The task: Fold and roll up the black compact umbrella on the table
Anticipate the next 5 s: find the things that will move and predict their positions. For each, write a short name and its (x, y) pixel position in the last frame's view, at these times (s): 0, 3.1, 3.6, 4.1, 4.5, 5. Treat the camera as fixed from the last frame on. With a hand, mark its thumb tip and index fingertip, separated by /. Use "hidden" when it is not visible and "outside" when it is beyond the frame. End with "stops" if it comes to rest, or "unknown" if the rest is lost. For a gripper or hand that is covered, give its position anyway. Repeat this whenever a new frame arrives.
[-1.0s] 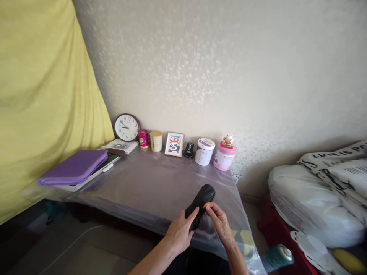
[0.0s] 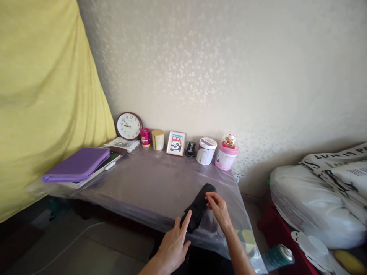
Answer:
black compact umbrella: (200, 206) hidden hidden (211, 207) (212, 214) (215, 219)

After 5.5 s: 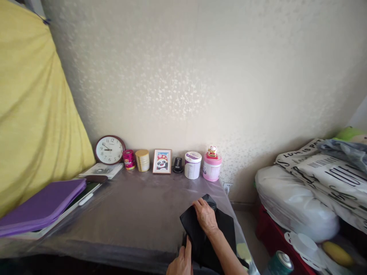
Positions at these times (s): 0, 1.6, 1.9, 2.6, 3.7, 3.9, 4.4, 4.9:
black compact umbrella: (204, 235) (204, 237) (205, 234) (203, 228) (199, 228) stops
left hand: (185, 267)/(189, 236) (190, 269)/(189, 234) (191, 266)/(186, 235) (192, 253)/(184, 232) (192, 256)/(184, 234) (191, 256)/(182, 233) (193, 258)/(188, 229) (193, 260)/(185, 230)
right hand: (196, 204)/(193, 206) (202, 202)/(198, 203) (213, 196)/(211, 196) (226, 227)/(226, 228) (189, 212)/(189, 208) (189, 212)/(189, 207) (188, 219)/(182, 219) (193, 207)/(188, 208)

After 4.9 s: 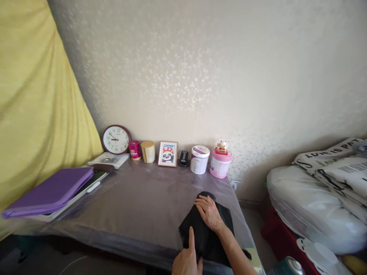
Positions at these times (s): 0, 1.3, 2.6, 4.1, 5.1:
left hand: (197, 260)/(189, 228) (198, 255)/(188, 230) (199, 266)/(195, 229) (197, 255)/(187, 230) (195, 251)/(186, 228)
right hand: (199, 205)/(194, 205) (229, 220)/(227, 219) (196, 209)/(193, 206) (232, 217)/(229, 217) (212, 202)/(211, 200)

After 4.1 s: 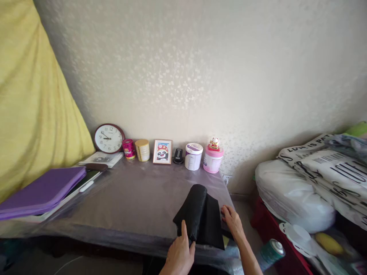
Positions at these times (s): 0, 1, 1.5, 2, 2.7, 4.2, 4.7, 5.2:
black compact umbrella: (198, 217) (196, 214) (194, 214) (193, 215) (194, 211) (207, 212) (198, 212) (201, 215)
left hand: (191, 241)/(182, 221) (189, 238)/(181, 219) (189, 240)/(181, 219) (188, 239)/(179, 221) (187, 246)/(189, 217) (191, 237)/(193, 230) (189, 237)/(189, 236) (193, 240)/(189, 230)
right hand: (223, 207)/(221, 207) (204, 194)/(204, 192) (192, 193)/(193, 190) (189, 197)/(187, 197) (191, 213)/(185, 211) unknown

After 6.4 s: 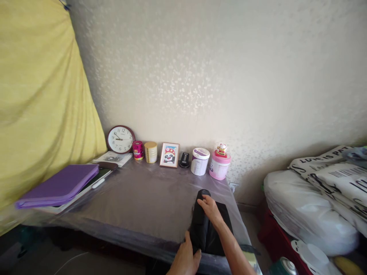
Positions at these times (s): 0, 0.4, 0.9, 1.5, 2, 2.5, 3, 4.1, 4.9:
left hand: (199, 251)/(191, 231) (198, 252)/(188, 234) (199, 256)/(192, 223) (196, 255)/(188, 226) (197, 251)/(189, 227) (197, 251)/(188, 227) (197, 251)/(188, 227) (200, 257)/(192, 223) (197, 253)/(188, 226)
right hand: (199, 199)/(199, 197) (195, 204)/(195, 202) (194, 210)/(190, 211) (197, 196)/(194, 198) (227, 204)/(225, 203) (226, 218)/(225, 219) (212, 205)/(210, 206) (195, 207)/(192, 210) (197, 197)/(193, 199)

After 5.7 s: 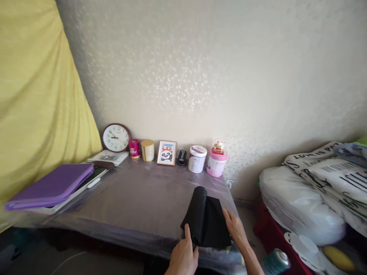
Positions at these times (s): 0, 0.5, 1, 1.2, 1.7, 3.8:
black compact umbrella: (202, 218) (201, 216) (198, 216) (198, 216) (198, 216) (210, 209)
left hand: (194, 247)/(186, 225) (194, 243)/(184, 222) (193, 245)/(185, 223) (192, 244)/(184, 223) (193, 242)/(182, 222) (198, 245)/(200, 221)
right hand: (224, 210)/(221, 215) (216, 203)/(214, 208) (196, 194)/(195, 193) (193, 197)/(194, 195) (190, 201)/(188, 205) unknown

